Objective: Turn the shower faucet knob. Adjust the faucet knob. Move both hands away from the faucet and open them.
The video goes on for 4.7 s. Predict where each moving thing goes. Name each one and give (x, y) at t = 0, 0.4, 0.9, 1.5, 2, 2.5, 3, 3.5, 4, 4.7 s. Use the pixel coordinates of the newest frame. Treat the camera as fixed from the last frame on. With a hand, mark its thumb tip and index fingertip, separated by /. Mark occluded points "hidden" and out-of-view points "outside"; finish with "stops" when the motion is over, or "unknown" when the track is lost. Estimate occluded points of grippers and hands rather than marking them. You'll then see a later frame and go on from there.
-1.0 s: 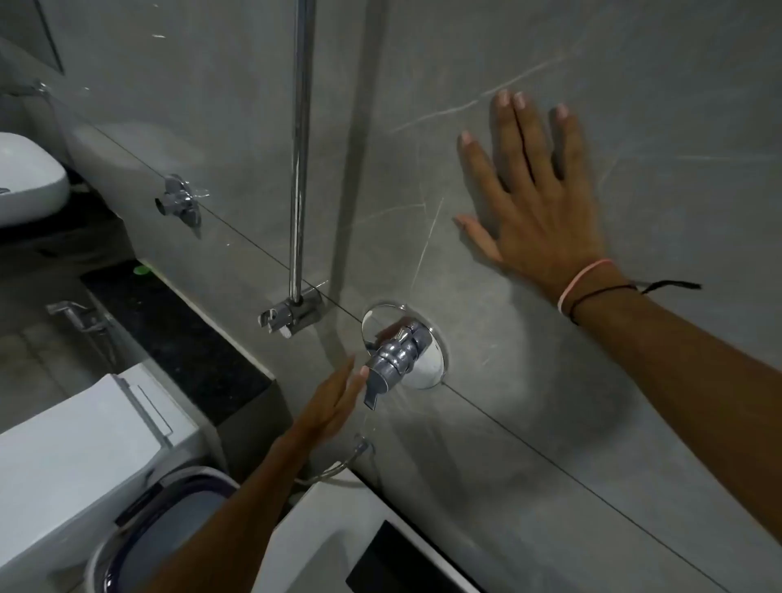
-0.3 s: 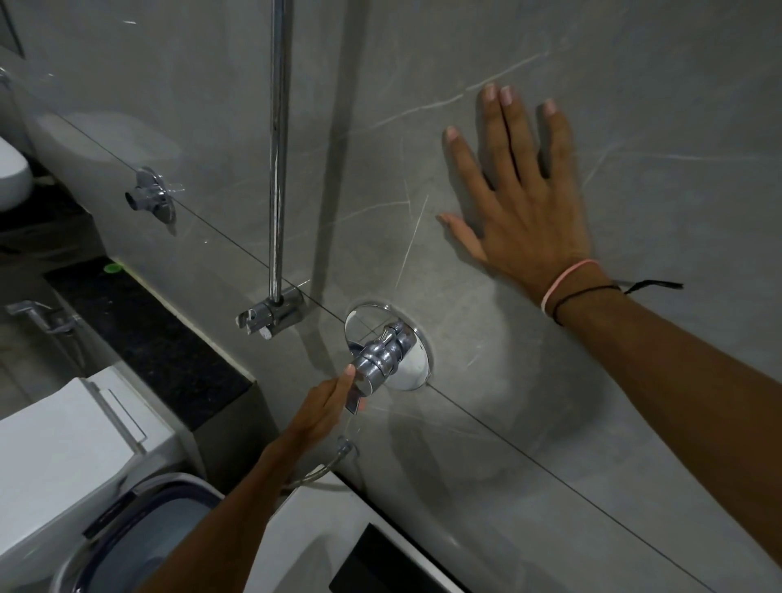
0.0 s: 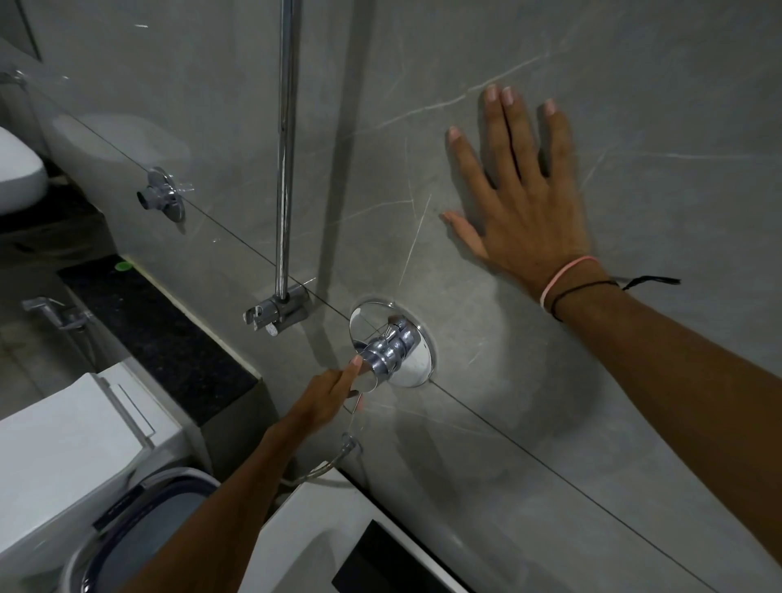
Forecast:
chrome shower faucet knob: (379, 359) (380, 358) (385, 356) (388, 349) (390, 353) (393, 354) (395, 355) (388, 366) (388, 366) hidden
left hand: (362, 362)/(368, 394) (360, 358)/(361, 400) (381, 358)/(354, 311) (392, 352)/(379, 316) (382, 370)/(385, 321) (392, 355)/(402, 326) (408, 375)/(395, 314) (407, 383)/(379, 312) (315, 365)/(271, 255) unknown
right hand: (452, 204)/(469, 116) (453, 204)/(468, 115) (452, 204)/(468, 115) (452, 205)/(468, 115) (450, 205)/(466, 116) (452, 203)/(469, 115) (450, 205)/(464, 116) (451, 218)/(465, 128) (408, 191)/(436, 51) unknown

